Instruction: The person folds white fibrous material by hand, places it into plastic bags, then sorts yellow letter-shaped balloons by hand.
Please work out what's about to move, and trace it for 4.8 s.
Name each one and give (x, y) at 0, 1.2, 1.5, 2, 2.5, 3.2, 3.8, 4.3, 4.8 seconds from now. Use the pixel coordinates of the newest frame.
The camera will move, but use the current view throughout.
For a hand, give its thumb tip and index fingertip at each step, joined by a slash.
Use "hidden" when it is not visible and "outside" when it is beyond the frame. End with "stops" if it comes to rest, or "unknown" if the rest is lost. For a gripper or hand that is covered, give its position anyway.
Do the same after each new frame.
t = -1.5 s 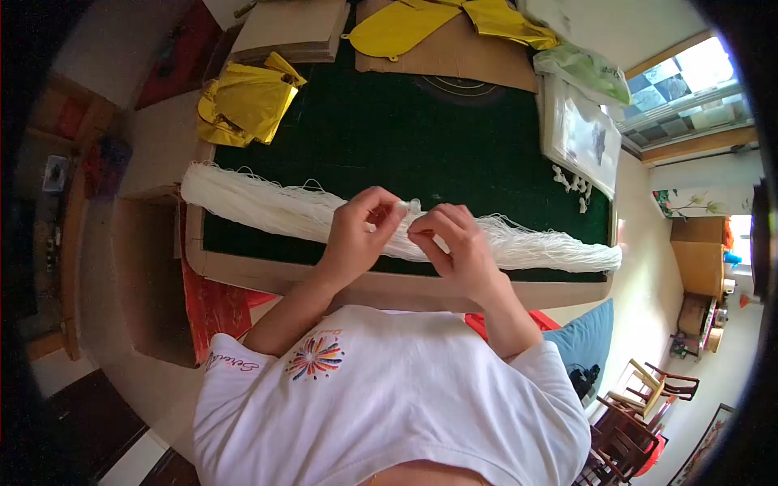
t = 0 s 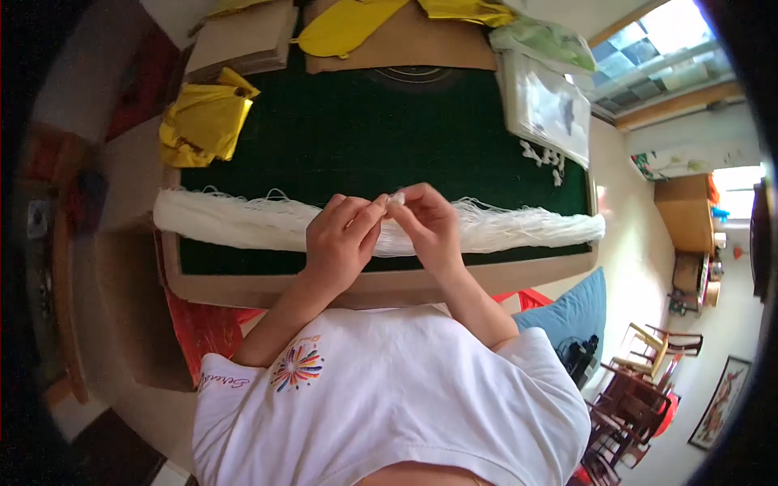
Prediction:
small white string bundle: (396, 199) (548, 176) stops
white string: hidden (462, 202) (452, 197) (392, 224) (372, 234) (354, 273) (364, 239) (298, 230) (349, 229)
left hand: (375, 217)/(381, 204) (371, 236)/(379, 224) (367, 236)/(375, 220) (389, 239)/(394, 231) (370, 246)/(378, 228) (291, 291)/(285, 296) (345, 248)/(357, 268) (241, 214)/(266, 236) (334, 236)/(334, 254)
right hand: (392, 207)/(394, 202) (478, 197)/(477, 192) (473, 197)/(473, 193) (398, 199)/(363, 184) (383, 232)/(379, 228) (421, 245)/(413, 241) (379, 254)/(370, 245) (351, 301)/(351, 294) (371, 255)/(364, 249)

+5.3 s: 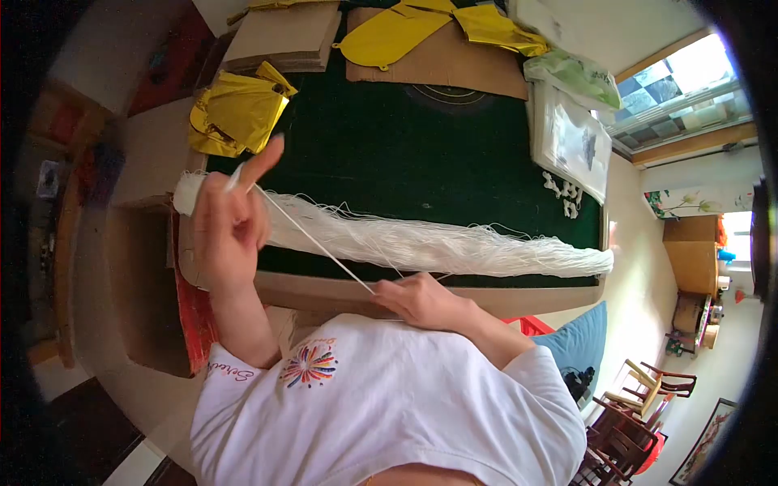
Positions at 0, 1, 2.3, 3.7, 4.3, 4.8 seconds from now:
white string: (292, 221) (400, 250) (414, 243) (408, 242) (410, 246) (410, 249)
left hand: (211, 190)/(242, 200) (378, 228)/(380, 242) (403, 252)/(405, 256) (393, 247)/(400, 240) (400, 251)/(402, 246) (399, 253)/(405, 245)
right hand: (386, 299)/(382, 293) (411, 273)/(397, 269) (426, 233)/(423, 226) (416, 244)/(421, 237) (415, 231)/(412, 223) (416, 233)/(415, 229)

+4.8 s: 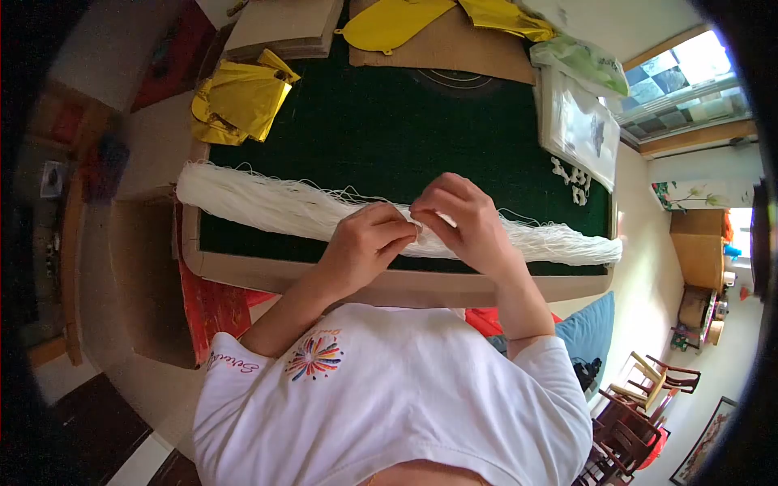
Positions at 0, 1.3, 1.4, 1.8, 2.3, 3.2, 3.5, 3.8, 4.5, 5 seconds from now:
white string: (417, 231) (425, 208) (472, 191) (573, 189) stops
white string: hidden hidden hidden hidden (501, 203) (396, 218) (334, 217) (329, 210) (383, 210) (392, 233)
left hand: (406, 238)/(412, 230) (411, 220)/(414, 205) (414, 226)/(422, 209) (383, 212)/(390, 205) (390, 221)/(398, 213) (397, 236)/(404, 207) (200, 189)/(214, 182) (284, 156)/(306, 138) (374, 204)/(376, 230) (389, 209)/(400, 222)
right hand: (423, 217)/(422, 213) (423, 214)/(423, 201) (474, 187)/(480, 178) (571, 191)/(576, 182) (513, 203)/(515, 197) (408, 226)/(403, 219) (412, 258)/(404, 261) (411, 290)/(406, 290) (417, 269)/(406, 268) (410, 256)/(402, 247)

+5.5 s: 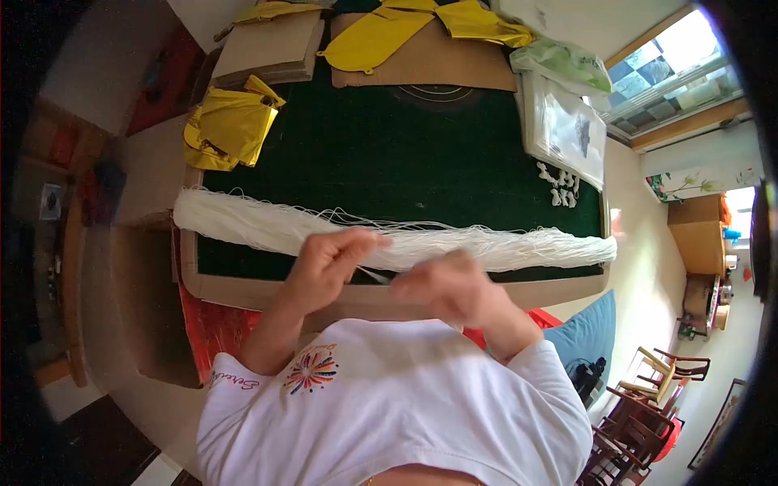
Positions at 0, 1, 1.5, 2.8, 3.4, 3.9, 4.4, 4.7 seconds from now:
white string: (372, 273) (379, 256) (361, 261) (396, 247) (390, 237) (382, 233) (400, 239) (393, 243)
left hand: (367, 243)/(381, 247) (374, 262)/(390, 278) (362, 225)/(368, 239) (387, 263)/(405, 260) (386, 246)/(392, 248) (375, 221)/(372, 212) (391, 251)/(397, 240) (383, 242)/(382, 237)
right hand: (412, 291)/(402, 291) (391, 270)/(381, 259) (386, 298)/(376, 289) (415, 238)/(410, 235) (400, 249)/(400, 230) (406, 253)/(403, 247) (411, 245)/(409, 239) (413, 252)/(410, 248)

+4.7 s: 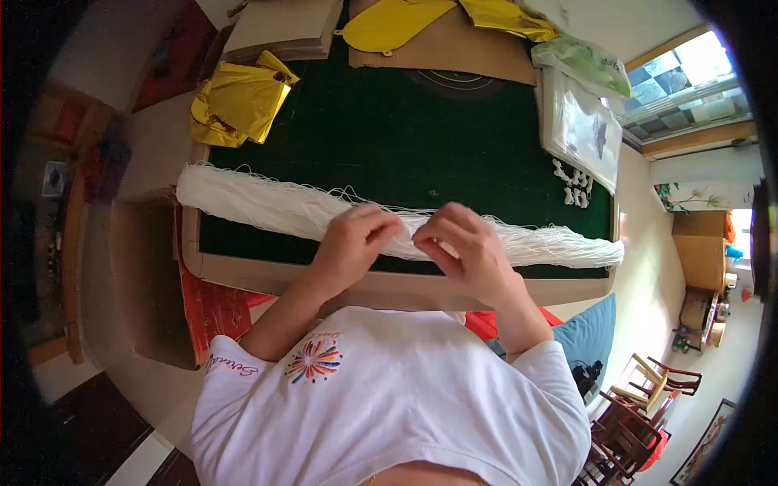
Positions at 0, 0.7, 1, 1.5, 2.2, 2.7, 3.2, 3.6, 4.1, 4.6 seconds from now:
white string: (407, 231) (413, 224) (418, 230) (415, 226) (467, 200) (568, 195) (560, 190) stops
white string: hidden hidden hidden hidden hidden hidden hidden (483, 215) (444, 216) (345, 198)
left hand: (395, 228)/(394, 224) (407, 232)/(402, 229) (412, 245)/(409, 237) (405, 233)/(407, 226) (410, 237)/(421, 224) (388, 228)/(397, 219) (408, 246)/(415, 237) (407, 236)/(414, 226) (433, 234)/(436, 222) (279, 167)/(279, 165)
right hand: (426, 241)/(424, 237) (417, 231)/(419, 224) (422, 221)/(422, 215) (421, 222)/(423, 215) (471, 209)/(472, 202) (573, 186)/(573, 182) (492, 208)/(491, 205) (491, 210)/(491, 207) (451, 237)/(453, 232) (424, 238)/(416, 233)

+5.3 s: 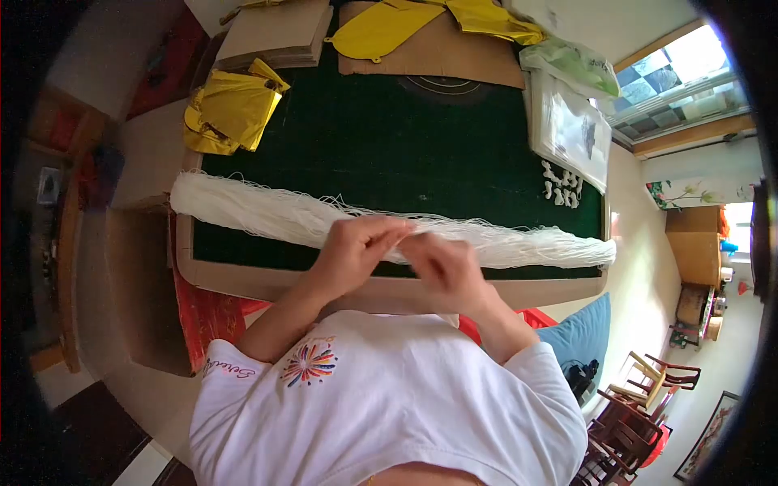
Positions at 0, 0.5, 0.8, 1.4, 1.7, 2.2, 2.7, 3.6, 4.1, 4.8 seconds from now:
white string: (407, 233) (317, 260) (348, 200) (388, 248) (386, 222) (392, 214) (393, 214) (397, 234) (396, 235) (340, 220)
left hand: (399, 229)/(407, 231) (178, 208)/(180, 213) (313, 172)/(315, 169) (383, 204)/(369, 243) (370, 193)/(376, 222) (376, 198)/(385, 216) (390, 218)/(400, 225) (393, 232)/(402, 239) (392, 243)/(404, 263) (249, 205)/(272, 244)
right hand: (414, 258)/(407, 253) (405, 307)/(397, 309) (483, 284)/(471, 284) (414, 232)/(400, 193) (401, 238)/(408, 227) (412, 216)/(413, 211) (404, 230)/(405, 224) (402, 231)/(403, 221) (410, 220)/(400, 213) (400, 256)/(392, 253)

